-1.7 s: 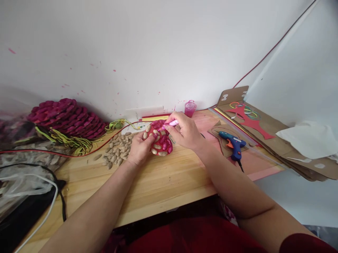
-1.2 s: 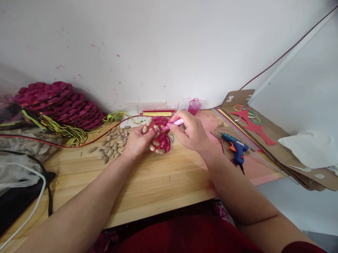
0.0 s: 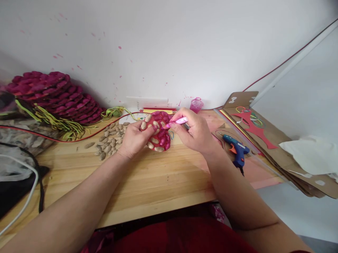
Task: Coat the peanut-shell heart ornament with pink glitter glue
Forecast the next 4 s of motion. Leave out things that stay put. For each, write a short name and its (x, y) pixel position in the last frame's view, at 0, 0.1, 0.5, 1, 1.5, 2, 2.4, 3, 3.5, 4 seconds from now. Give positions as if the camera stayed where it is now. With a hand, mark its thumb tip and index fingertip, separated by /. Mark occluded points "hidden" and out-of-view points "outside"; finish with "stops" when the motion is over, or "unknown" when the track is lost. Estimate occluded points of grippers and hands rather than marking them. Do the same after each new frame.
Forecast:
pink and white brush pen: (176, 123) (176, 123) (176, 123) (175, 124) (182, 120) (181, 119) (180, 120) (182, 119) (183, 119) (211, 98)
right hand: (170, 123)/(173, 125) (170, 123)/(173, 125) (170, 124)/(173, 125) (170, 124)/(172, 126) (176, 119)/(178, 120) (176, 119)/(178, 120) (176, 119)/(178, 121) (179, 118)/(181, 118) (178, 119)/(180, 120) (205, 94)/(207, 98)

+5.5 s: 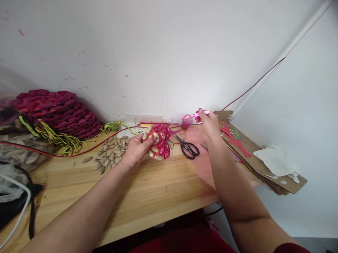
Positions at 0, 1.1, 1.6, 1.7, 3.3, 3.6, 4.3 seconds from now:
pink peanut-shell ornament: (158, 142) (161, 149) stops
pink and white brush pen: (198, 115) (184, 132) (183, 135) (184, 135) (186, 133) stops
left hand: (161, 139)/(155, 139) (162, 142)/(157, 144) (163, 141)/(158, 144) (164, 142)/(159, 144) (163, 142)/(158, 145) (163, 142)/(158, 143) (161, 140)/(156, 143)
right hand: (198, 106)/(196, 113) (184, 129)/(185, 130) (182, 133)/(184, 133) (182, 133)/(184, 134) (186, 131)/(186, 132) stops

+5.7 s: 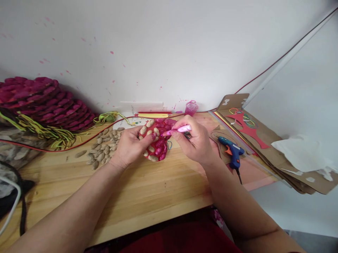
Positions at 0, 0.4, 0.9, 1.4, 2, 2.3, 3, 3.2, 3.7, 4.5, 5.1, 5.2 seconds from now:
pink and white brush pen: (177, 131) (180, 130) (182, 126) (184, 124) (183, 124) (184, 124) (177, 131) (177, 131) (180, 128) (184, 124) stops
left hand: (160, 134)/(155, 136) (159, 133)/(154, 135) (155, 132)/(151, 133) (156, 132)/(150, 131) (156, 133)/(151, 132) (155, 132)/(151, 132) (158, 133)/(153, 134) (158, 133)/(154, 134) (155, 132)/(152, 132) (153, 132)/(150, 130) (153, 135)/(149, 134) unknown
right hand: (172, 131)/(174, 132) (175, 129)/(177, 131) (178, 126)/(181, 127) (181, 123)/(184, 123) (181, 123)/(183, 124) (180, 124)/(183, 125) (172, 131)/(175, 133) (173, 130)/(175, 132) (176, 128)/(178, 129) (182, 122)/(184, 123) (186, 121)/(189, 121) (185, 121)/(188, 121)

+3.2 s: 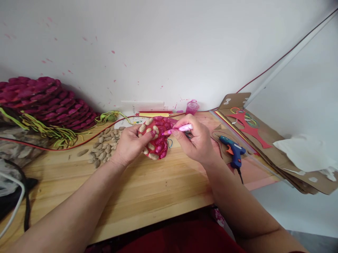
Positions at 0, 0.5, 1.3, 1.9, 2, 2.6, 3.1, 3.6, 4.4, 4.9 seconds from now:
pink peanut-shell ornament: (155, 138) (155, 137) (156, 138) (155, 139) (156, 140) (157, 141) (160, 134) (162, 131) stops
pink and white brush pen: (178, 130) (181, 128) (185, 123) (189, 121) (187, 123) (189, 121) (190, 120) (190, 121) (189, 121) (187, 123)
right hand: (174, 129)/(176, 131) (177, 127)/(179, 129) (183, 121)/(185, 122) (187, 120)/(190, 120) (186, 120)/(189, 121) (188, 118)/(189, 120) (188, 118)/(191, 121) (187, 118)/(190, 121) (186, 120)/(188, 122) (183, 122)/(186, 123)

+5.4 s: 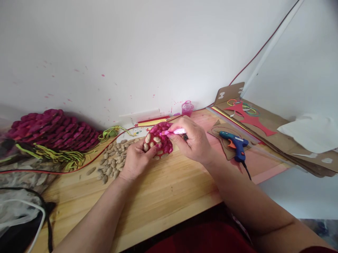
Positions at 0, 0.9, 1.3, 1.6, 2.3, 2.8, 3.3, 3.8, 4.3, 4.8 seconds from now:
pink peanut-shell ornament: (159, 140) (158, 140) (157, 139) (157, 137) (155, 135) stops
pink and white brush pen: (173, 132) (171, 132) (171, 132) (172, 130) (174, 128) (175, 128) (174, 129) (183, 117) (194, 100) (189, 102)
left hand: (163, 145)/(159, 145) (162, 144)/(156, 146) (161, 144)/(156, 146) (158, 141)/(154, 145) (157, 141)/(153, 144) (155, 139)/(150, 142) (153, 138)/(148, 141) (156, 139)/(147, 145) (154, 140)/(146, 145) (153, 137)/(147, 144)
right hand: (170, 133)/(170, 135) (171, 135)/(168, 134) (171, 134)/(168, 135) (171, 131)/(170, 131) (172, 129)/(172, 128) (173, 129)/(173, 128) (171, 130)/(173, 130) (184, 115)/(185, 115) (192, 100)/(191, 102) (186, 102)/(188, 104)

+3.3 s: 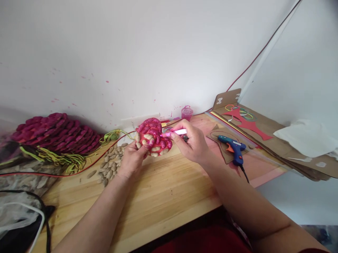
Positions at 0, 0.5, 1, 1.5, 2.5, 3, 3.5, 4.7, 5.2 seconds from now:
pink peanut-shell ornament: (153, 137) (154, 140) (154, 139) (153, 138) (158, 142) (158, 144) (157, 144) (157, 143) (159, 145)
pink and white brush pen: (174, 133) (183, 122) (193, 105) (188, 107) (162, 133) (160, 138) (158, 140) (161, 137) (169, 127)
left hand: (154, 142)/(149, 144) (157, 142)/(148, 148) (155, 144)/(147, 148) (154, 141)/(148, 147) (157, 141)/(154, 150) (155, 143)/(156, 149) (155, 144)/(155, 150) (156, 142)/(157, 147) (157, 142)/(159, 148)
right hand: (172, 134)/(173, 134) (184, 120)/(185, 120) (191, 105)/(191, 107) (185, 107)/(188, 109) (159, 134)/(161, 133) (158, 140)/(157, 139) (158, 142)/(156, 142) (161, 137)/(161, 136) (170, 125)/(171, 124)

